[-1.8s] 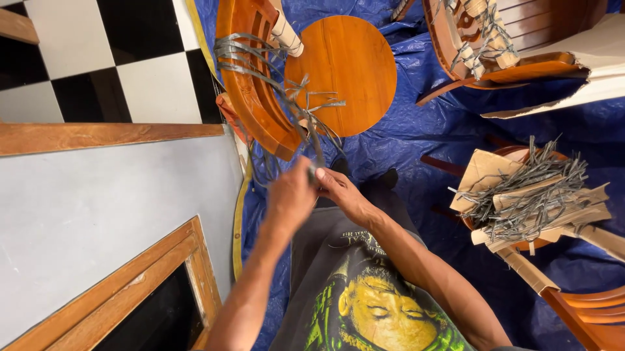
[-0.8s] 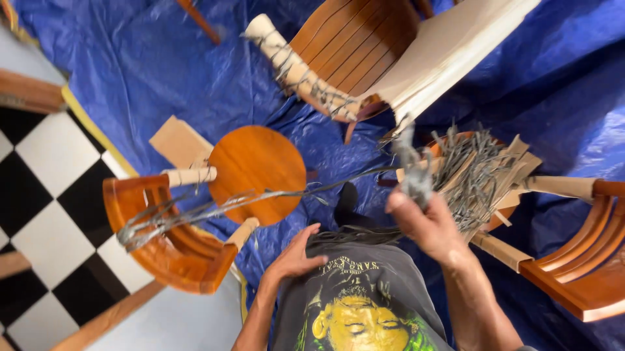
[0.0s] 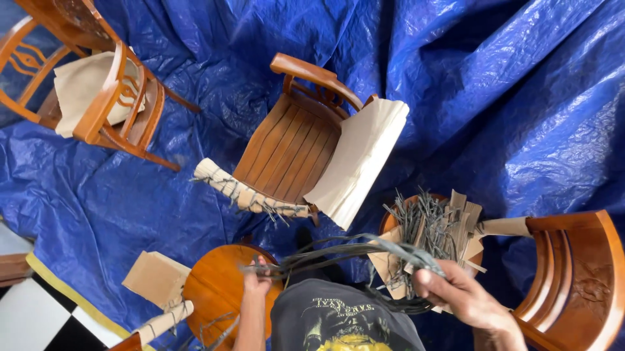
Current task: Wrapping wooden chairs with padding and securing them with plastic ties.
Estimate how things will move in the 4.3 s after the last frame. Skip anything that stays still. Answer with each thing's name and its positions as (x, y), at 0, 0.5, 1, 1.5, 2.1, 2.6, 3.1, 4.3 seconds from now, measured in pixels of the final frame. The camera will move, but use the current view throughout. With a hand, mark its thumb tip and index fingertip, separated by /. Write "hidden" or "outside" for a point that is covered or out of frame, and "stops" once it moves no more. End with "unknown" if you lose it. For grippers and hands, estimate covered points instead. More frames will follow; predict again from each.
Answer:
bunch of grey plastic ties: (376, 249) (341, 200) (321, 196) (312, 196) (306, 198) (288, 148) (289, 133) (276, 169)
single grey plastic tie: hidden hidden hidden hidden (231, 167) (114, 174) (135, 176) (100, 208)
left hand: (254, 257)/(261, 253) (255, 231)/(258, 231) (296, 186)/(301, 187) (280, 177)/(282, 182) (216, 158)/(224, 160) (105, 166)/(120, 169) (123, 163)/(136, 165) (36, 195)/(63, 210)
right hand: (421, 272)/(425, 293) (309, 193)/(321, 212) (294, 191)/(299, 192) (286, 184)/(282, 194) (287, 171)/(282, 184) (240, 115)/(241, 125) (249, 121)/(252, 128) (251, 214)/(262, 195)

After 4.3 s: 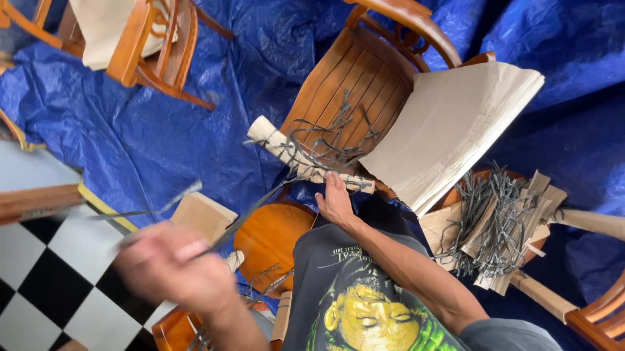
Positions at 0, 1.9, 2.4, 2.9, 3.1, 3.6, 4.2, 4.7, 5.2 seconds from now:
single grey plastic tie: (205, 249) hidden hidden hidden hidden (396, 122) (377, 110) (419, 122) (435, 123)
large cardboard padding sheet: (451, 132) (432, 162) (455, 144) (448, 159) (447, 165) (440, 174) (426, 156) (442, 143) (458, 127)
left hand: (137, 245)/(166, 255) (403, 128)/(393, 132) (401, 131)/(402, 133) (403, 127)/(409, 119) (404, 128)/(409, 122) (396, 127)/(393, 130) (383, 111)/(384, 116) (429, 124)/(428, 130) (459, 133)/(457, 138)

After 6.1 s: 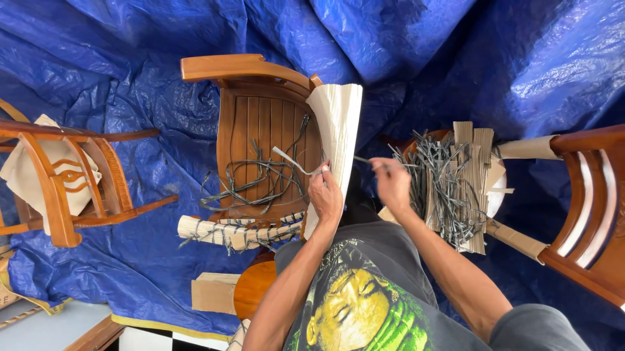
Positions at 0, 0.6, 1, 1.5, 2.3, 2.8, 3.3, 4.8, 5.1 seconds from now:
single grey plastic tie: (337, 164) (346, 178) (340, 173) (330, 174) (343, 170) (333, 176) (333, 173) (335, 172) (338, 169)
large cardboard padding sheet: (338, 146) (334, 148) (333, 152) (329, 156) (328, 153) (329, 157) stops
left hand: (325, 167)/(329, 160) (332, 177)/(332, 160) (333, 180)/(331, 172) (336, 187)/(335, 182) (337, 184)/(335, 174) (324, 190)/(325, 184) (317, 179)/(322, 167) (333, 163)/(336, 165) (324, 158)/(327, 162)
right hand: (384, 163)/(377, 163) (360, 189)/(348, 182) (348, 175)/(345, 170) (340, 175)/(337, 169) (343, 174)/(341, 174) (336, 171)/(337, 172) (338, 167)/(337, 170) (341, 184)/(338, 180) (350, 172)/(352, 174)

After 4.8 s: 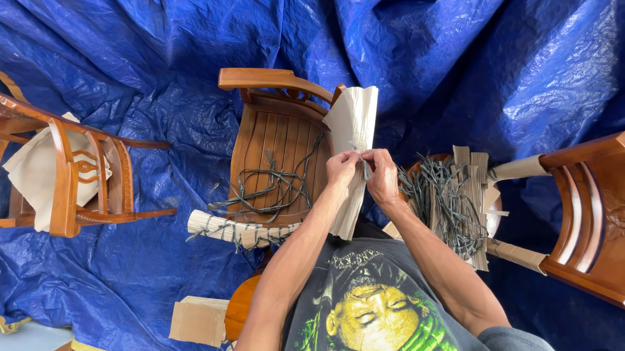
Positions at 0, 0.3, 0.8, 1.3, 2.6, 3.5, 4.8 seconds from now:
left hand: (357, 151)/(358, 155) (347, 149)/(349, 154) (349, 141)/(354, 147) (344, 143)/(348, 147) (352, 150)/(355, 155) (356, 152)/(363, 144) (365, 155)/(357, 146)
right hand: (367, 164)/(366, 157) (374, 156)/(375, 159) (387, 156)/(381, 161) (377, 163)/(369, 162) (364, 148)/(363, 147) (364, 152)/(363, 153) (364, 155)/(371, 152)

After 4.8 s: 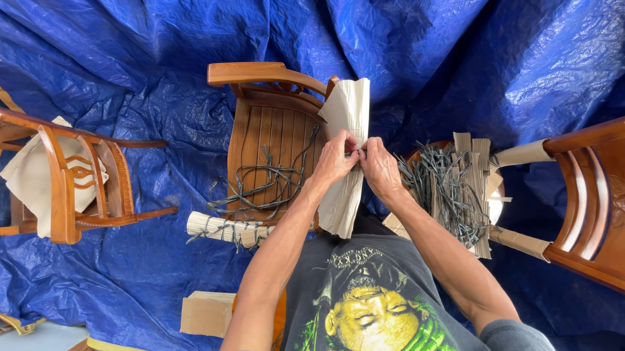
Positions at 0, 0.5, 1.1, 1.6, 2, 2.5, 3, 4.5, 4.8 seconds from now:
left hand: (361, 152)/(352, 143) (355, 147)/(361, 147) (354, 150)/(356, 150) (355, 150)/(355, 150) (354, 152)/(351, 150) (352, 149)/(349, 146) (354, 152)/(350, 150) (352, 149)/(347, 145) (341, 161)/(344, 163)
right hand: (360, 152)/(367, 148) (361, 152)/(369, 150) (360, 152)/(367, 151) (360, 152)/(365, 151) (361, 153)/(365, 151) (364, 158)/(369, 158) (366, 159)/(370, 160) (364, 164)/(371, 162) (345, 179)/(365, 165)

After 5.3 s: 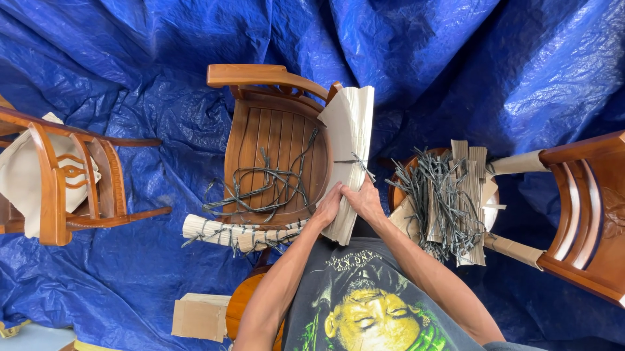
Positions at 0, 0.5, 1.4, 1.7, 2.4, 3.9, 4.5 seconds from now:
right hand: (342, 187)/(359, 172) (343, 187)/(360, 171) (343, 188)/(358, 172) (343, 187)/(360, 172) (344, 187)/(361, 172) (370, 180)/(363, 178) (352, 181)/(343, 184)

